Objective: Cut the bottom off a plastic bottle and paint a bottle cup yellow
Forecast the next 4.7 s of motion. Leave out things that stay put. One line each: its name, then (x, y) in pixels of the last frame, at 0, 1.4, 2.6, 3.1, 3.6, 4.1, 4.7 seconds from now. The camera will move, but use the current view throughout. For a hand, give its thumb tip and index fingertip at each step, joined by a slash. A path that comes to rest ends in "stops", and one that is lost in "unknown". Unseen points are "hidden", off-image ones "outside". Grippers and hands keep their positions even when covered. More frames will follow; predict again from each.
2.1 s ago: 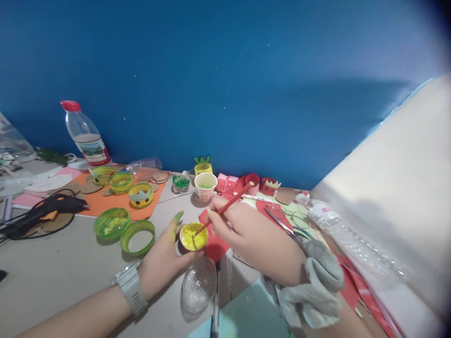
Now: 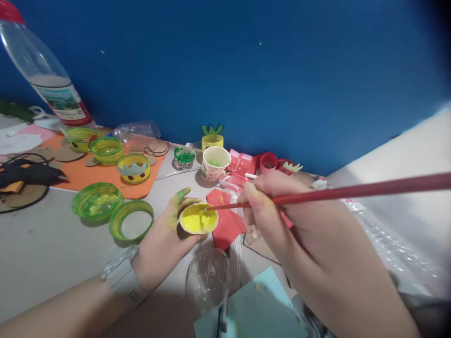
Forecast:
red paintbrush: (317, 195) (336, 180) (349, 187) (351, 188) (343, 191) (342, 199) (336, 215)
right hand: (251, 193)/(266, 232) (255, 183)/(259, 218) (255, 187)/(263, 223) (261, 188)/(267, 228) (291, 178)/(286, 220) (277, 187)/(275, 225) (263, 198)/(270, 239)

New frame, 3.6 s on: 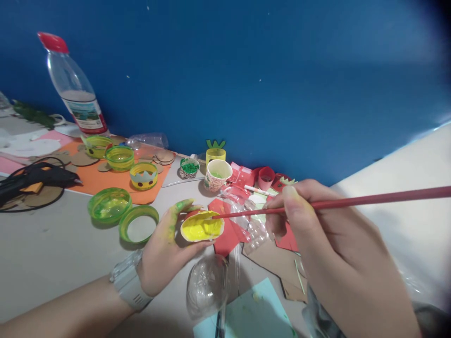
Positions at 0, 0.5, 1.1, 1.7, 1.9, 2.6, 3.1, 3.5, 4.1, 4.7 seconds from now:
red paintbrush: (324, 205) (323, 210) (319, 222) (268, 195) (275, 206) (271, 208) (275, 216) (272, 209) (289, 200) (268, 193)
red paper cup of yellow paint: (202, 227) (205, 227) (203, 225) (198, 219) (198, 218) (198, 219) (200, 217) (200, 218) stops
left hand: (207, 236)/(192, 203) (211, 240)/(194, 205) (209, 235)/(193, 202) (207, 225)/(191, 196) (206, 225)/(191, 198) (207, 225)/(190, 195) (207, 225)/(190, 196) (207, 227)/(191, 197) stops
right hand: (287, 193)/(283, 227) (276, 200)/(274, 230) (265, 207)/(270, 241) (241, 194)/(246, 218) (236, 199)/(242, 221) (237, 207)/(244, 233) (239, 207)/(249, 235) (236, 206)/(245, 234) (238, 201)/(242, 225) (241, 188)/(244, 212)

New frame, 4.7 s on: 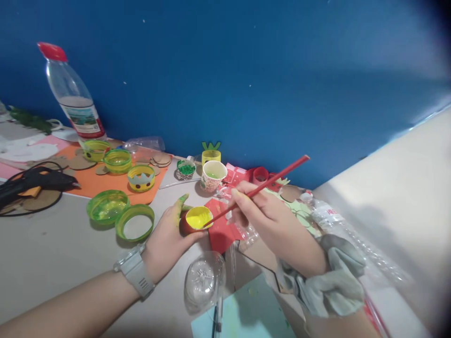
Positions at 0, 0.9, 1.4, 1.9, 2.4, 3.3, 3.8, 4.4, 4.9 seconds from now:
red paintbrush: (255, 191) (253, 188) (254, 193) (254, 192) (252, 193) (261, 180) (280, 176) (272, 174) (274, 177)
red paper cup of yellow paint: (197, 220) (196, 219) (196, 220) (196, 221) (196, 218) (191, 211) (192, 211) (194, 210) (195, 213)
left hand: (205, 227)/(188, 198) (204, 225)/(189, 194) (204, 226)/(188, 194) (205, 226)/(189, 195) (205, 224)/(189, 195) (198, 218)/(184, 191) unknown
right hand: (231, 187)/(235, 209) (232, 187)/(235, 208) (230, 191)/(233, 211) (230, 190)/(233, 208) (228, 191)/(231, 212) (250, 171)/(251, 191) (269, 167)/(264, 190) (259, 168)/(253, 185) (255, 173)/(250, 191)

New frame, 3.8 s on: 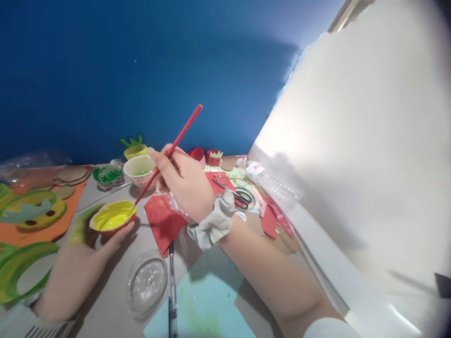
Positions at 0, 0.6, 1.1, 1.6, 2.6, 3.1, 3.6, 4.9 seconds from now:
red paintbrush: (169, 155) (168, 156) (166, 158) (169, 160) (172, 166) (155, 180) (147, 190) hidden
red paper cup of yellow paint: (117, 223) (117, 222) (122, 223) (120, 224) (121, 227) (119, 228) (118, 233) (121, 230)
right hand: (152, 150)/(160, 175) (151, 154)/(155, 172) (147, 160)/(151, 180) (145, 170)/(146, 185) (148, 181)/(142, 193) (136, 179)/(127, 203) (117, 195)/(127, 222) unknown

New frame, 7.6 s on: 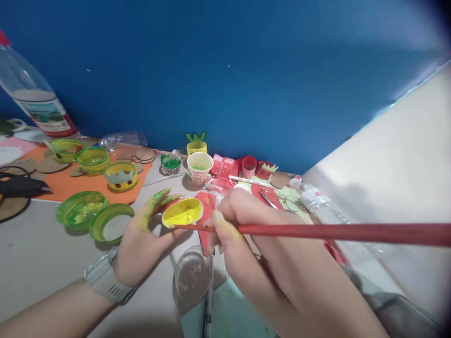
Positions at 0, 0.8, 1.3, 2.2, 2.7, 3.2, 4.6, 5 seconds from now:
red paintbrush: (307, 231) (322, 210) (310, 227) (288, 183) (281, 168) (301, 164) (322, 183) (305, 183)
red paper cup of yellow paint: (183, 214) (186, 223) (187, 222) (189, 221) (192, 224) (191, 222) (184, 213) (183, 212)
left hand: (188, 223)/(172, 190) (188, 232)/(169, 194) unknown
right hand: (222, 221)/(239, 252) (251, 209)/(270, 244) (267, 199)/(272, 254) (214, 200)/(220, 226) (221, 186)/(219, 205) (229, 183)/(231, 207) (270, 179)/(267, 216) (263, 175)/(252, 199)

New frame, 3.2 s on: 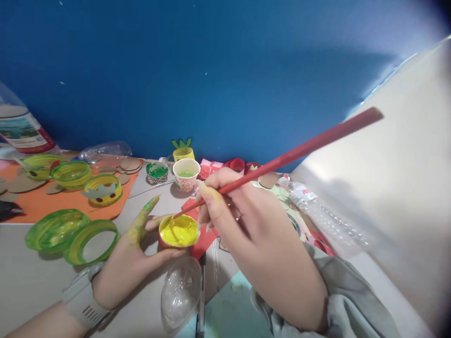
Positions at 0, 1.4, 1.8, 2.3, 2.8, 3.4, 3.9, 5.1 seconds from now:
red paintbrush: (271, 166) (285, 185) (273, 186) (268, 183) (264, 185) (259, 182) (261, 173) (236, 162)
red paper cup of yellow paint: (178, 233) (170, 223) (169, 222) (171, 224) (173, 225) (171, 225) (173, 227) (173, 223)
left hand: (181, 244)/(156, 194) (172, 235)/(156, 206) (172, 233)/(157, 204) (176, 235)/(162, 204) (176, 237)/(151, 198) (176, 236)/(151, 197) (177, 237)/(163, 209) (182, 232)/(162, 200)
right hand: (204, 190)/(207, 216) (238, 184)/(239, 223) (234, 179)/(227, 205) (218, 184)/(222, 213) (225, 181)/(225, 212) (208, 186)/(213, 210) (218, 180)/(233, 218) (206, 174)/(207, 189)

